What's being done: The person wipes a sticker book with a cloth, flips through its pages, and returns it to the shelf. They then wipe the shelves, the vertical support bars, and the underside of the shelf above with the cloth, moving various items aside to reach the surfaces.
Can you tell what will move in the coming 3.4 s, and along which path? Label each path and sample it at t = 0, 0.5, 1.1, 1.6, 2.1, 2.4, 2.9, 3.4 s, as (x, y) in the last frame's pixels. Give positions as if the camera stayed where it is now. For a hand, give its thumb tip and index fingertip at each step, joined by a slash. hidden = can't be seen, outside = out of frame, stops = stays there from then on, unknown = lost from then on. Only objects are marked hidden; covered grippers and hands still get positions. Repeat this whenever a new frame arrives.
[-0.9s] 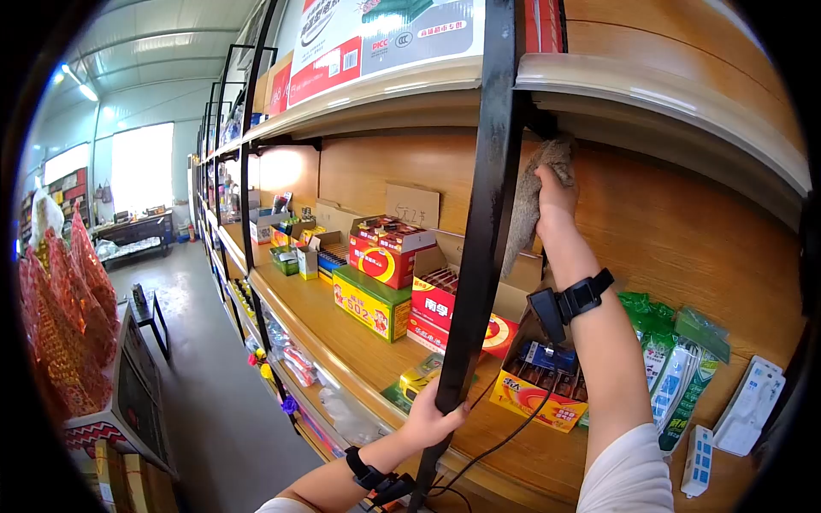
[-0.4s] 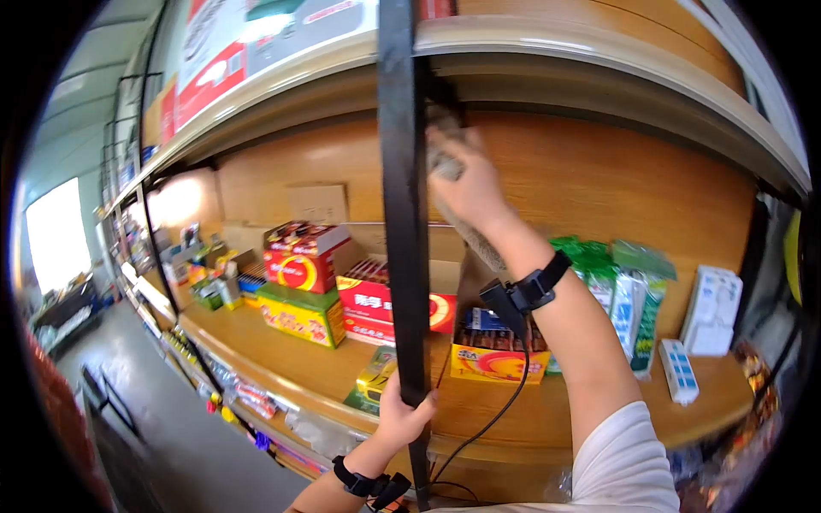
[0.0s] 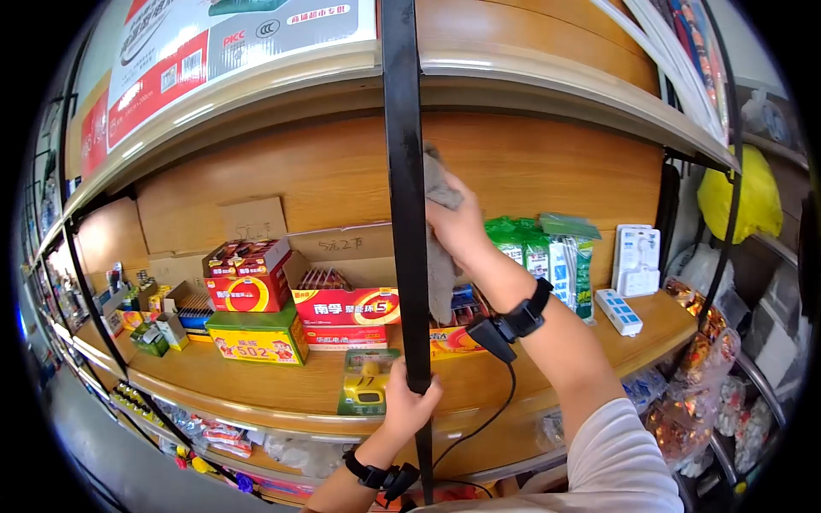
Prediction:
grey-brown cleaning cloth: (439, 224) (435, 193) (514, 160) (562, 204) (465, 150) (468, 99) (687, 180) hidden
right hand: (411, 202)/(419, 169) (425, 65)/(422, 88) (482, 57)/(477, 75) (555, 99)/(565, 96) (485, 172)/(452, 131) (483, 119)/(463, 62) (605, 129)/(602, 107) unknown

